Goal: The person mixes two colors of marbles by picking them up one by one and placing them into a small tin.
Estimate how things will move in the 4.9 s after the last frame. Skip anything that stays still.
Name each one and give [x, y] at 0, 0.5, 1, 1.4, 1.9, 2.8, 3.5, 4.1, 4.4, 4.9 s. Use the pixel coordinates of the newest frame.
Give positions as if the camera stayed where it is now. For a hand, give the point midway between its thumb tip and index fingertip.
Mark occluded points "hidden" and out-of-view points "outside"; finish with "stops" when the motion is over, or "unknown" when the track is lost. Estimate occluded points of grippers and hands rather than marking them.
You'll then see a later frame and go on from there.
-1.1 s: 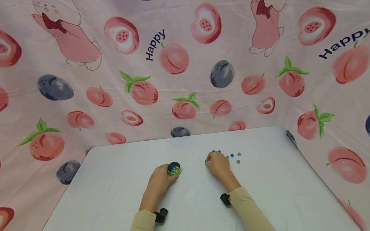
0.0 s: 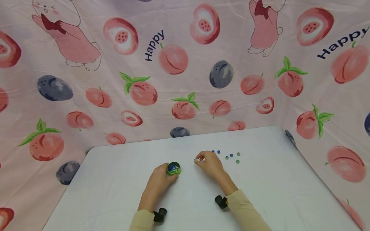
green glass marble: [195, 160] [185, 160] [179, 163] [179, 164] hidden hidden hidden hidden hidden hidden
right hand: [189, 160] [178, 160] [172, 163] [172, 163] [172, 163] [185, 162] [199, 163] [212, 162] [220, 160] [230, 159]

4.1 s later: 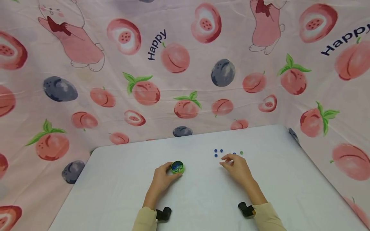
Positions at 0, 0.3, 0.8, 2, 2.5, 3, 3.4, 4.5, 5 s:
green glass marble: hidden hidden hidden [240, 160] [239, 157] [232, 155] [226, 155] [205, 155] [196, 157]
right hand: [215, 161] [223, 159] [233, 158] [233, 160] [232, 157] [225, 156] [220, 155] [198, 155] [189, 156]

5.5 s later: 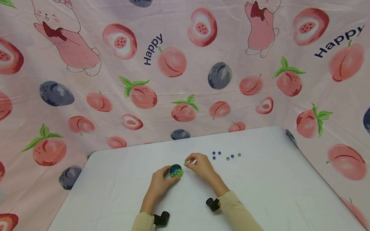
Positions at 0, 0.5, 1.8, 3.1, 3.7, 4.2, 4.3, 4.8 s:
right hand: [179, 162] [173, 166] [177, 166] [199, 162] [207, 158] stops

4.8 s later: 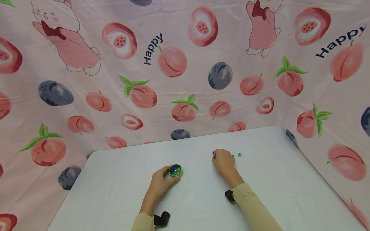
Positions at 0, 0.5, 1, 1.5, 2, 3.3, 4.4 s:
blue glass marble: [214, 157] [213, 156] [211, 156] [203, 157] [195, 158] [180, 166] hidden
right hand: [207, 158] [206, 158] [204, 156] [196, 156] [188, 158] [173, 165] [179, 164]

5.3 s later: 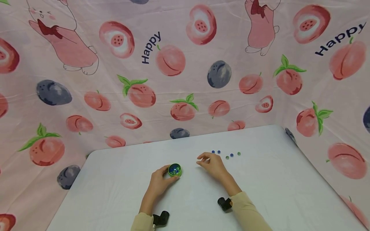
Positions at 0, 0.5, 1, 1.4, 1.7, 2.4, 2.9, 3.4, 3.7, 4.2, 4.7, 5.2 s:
green glass marble: [227, 157] hidden hidden hidden hidden [227, 158] [227, 158] [228, 158] [227, 156] [222, 154] [212, 155] [202, 157]
right hand: [191, 160] [201, 158] [212, 155] [221, 154] [221, 156] [220, 157] [220, 158] [221, 157] [221, 155] [215, 154] [206, 155] [196, 156]

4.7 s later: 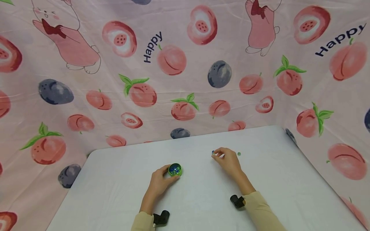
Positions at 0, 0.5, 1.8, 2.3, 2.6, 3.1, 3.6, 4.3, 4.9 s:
green glass marble: [213, 155] [203, 157] [179, 164] hidden hidden hidden hidden hidden hidden
right hand: [206, 155] [196, 156] [173, 163] [172, 164] [173, 163] [177, 162] [186, 161] [200, 159] [210, 158]

